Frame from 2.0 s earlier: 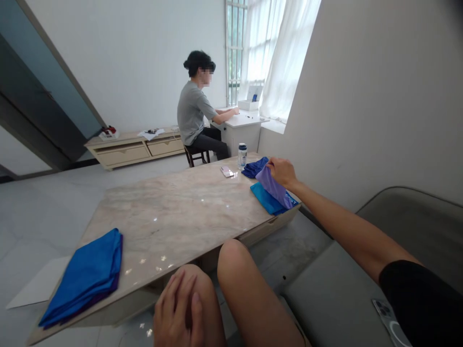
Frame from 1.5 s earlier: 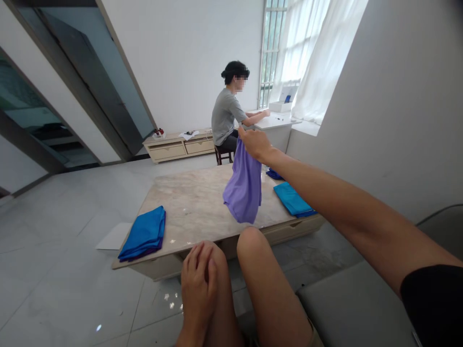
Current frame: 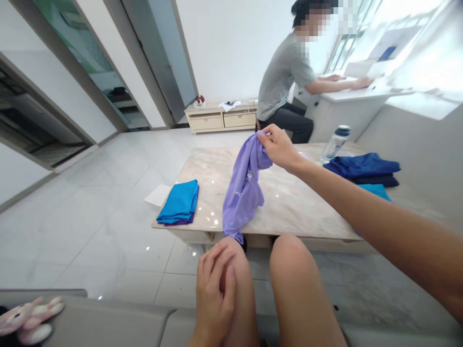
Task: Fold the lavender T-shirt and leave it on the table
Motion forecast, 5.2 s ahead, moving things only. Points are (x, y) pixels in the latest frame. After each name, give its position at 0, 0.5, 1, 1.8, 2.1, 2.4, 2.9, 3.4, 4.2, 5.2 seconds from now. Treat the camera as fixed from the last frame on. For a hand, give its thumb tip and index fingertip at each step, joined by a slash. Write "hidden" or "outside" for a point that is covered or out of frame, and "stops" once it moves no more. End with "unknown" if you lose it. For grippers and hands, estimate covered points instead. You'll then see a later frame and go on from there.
lavender T-shirt: (244, 187) (293, 168) (312, 187) (260, 189) (260, 194) (259, 189) (257, 196) (267, 231) (263, 221) (258, 212)
left hand: (225, 267)/(233, 252) (290, 200)/(280, 199) (290, 199)/(280, 176) (234, 129)/(218, 141) (198, 136)/(198, 155) (169, 127)/(171, 147) (114, 163)/(131, 172) (182, 219)/(185, 218) (242, 216)/(243, 207) (243, 185)/(240, 177)
right hand: (253, 135)/(258, 139) outside (432, 11)/(418, 48) (398, 148)/(423, 150) (398, 144)/(366, 134) (423, 98)/(388, 111) (453, 136)/(422, 131) (393, 204)/(376, 205) (288, 211)/(281, 207) (270, 185)/(272, 177)

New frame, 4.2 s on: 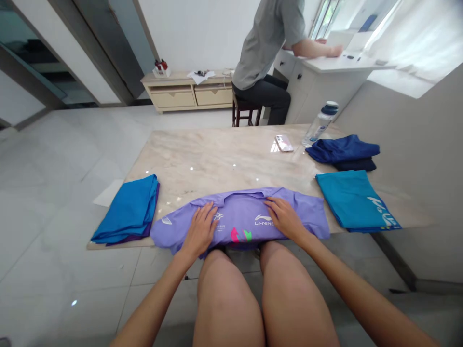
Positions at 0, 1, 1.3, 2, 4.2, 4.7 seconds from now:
lavender T-shirt: (241, 222) (236, 208) (238, 202) (238, 195) (236, 208) (236, 208)
left hand: (216, 219)/(218, 207) (217, 179)/(213, 169) (213, 163)/(210, 155) (180, 267)/(185, 261) (189, 272)/(187, 276) (195, 222)/(196, 214)
right hand: (269, 208)/(262, 202) (249, 177)/(251, 166) (245, 159)/(246, 149) (298, 241)/(294, 242) (292, 275)/(296, 284) (310, 205)/(308, 208)

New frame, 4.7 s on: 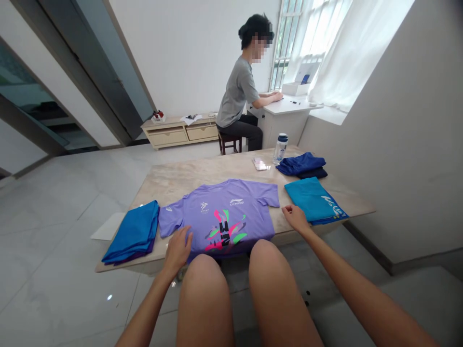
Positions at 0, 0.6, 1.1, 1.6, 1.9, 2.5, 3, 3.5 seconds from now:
lavender T-shirt: (226, 220) (227, 219) (228, 220) (231, 219) (232, 220) (226, 202) (229, 215) (227, 217)
left hand: (191, 233)/(193, 228) (170, 214)/(162, 212) (169, 204)/(165, 206) (196, 197)/(192, 195) (203, 199)/(199, 195) (193, 156)/(187, 158) (194, 211)/(192, 212) (209, 225)/(206, 214)
right hand: (283, 209)/(283, 212) (279, 186)/(280, 187) (279, 186)/(280, 189) (253, 186)/(254, 185) (249, 190)/(249, 184) (237, 148)/(240, 146) (258, 195)/(257, 198) (247, 219)/(242, 207)

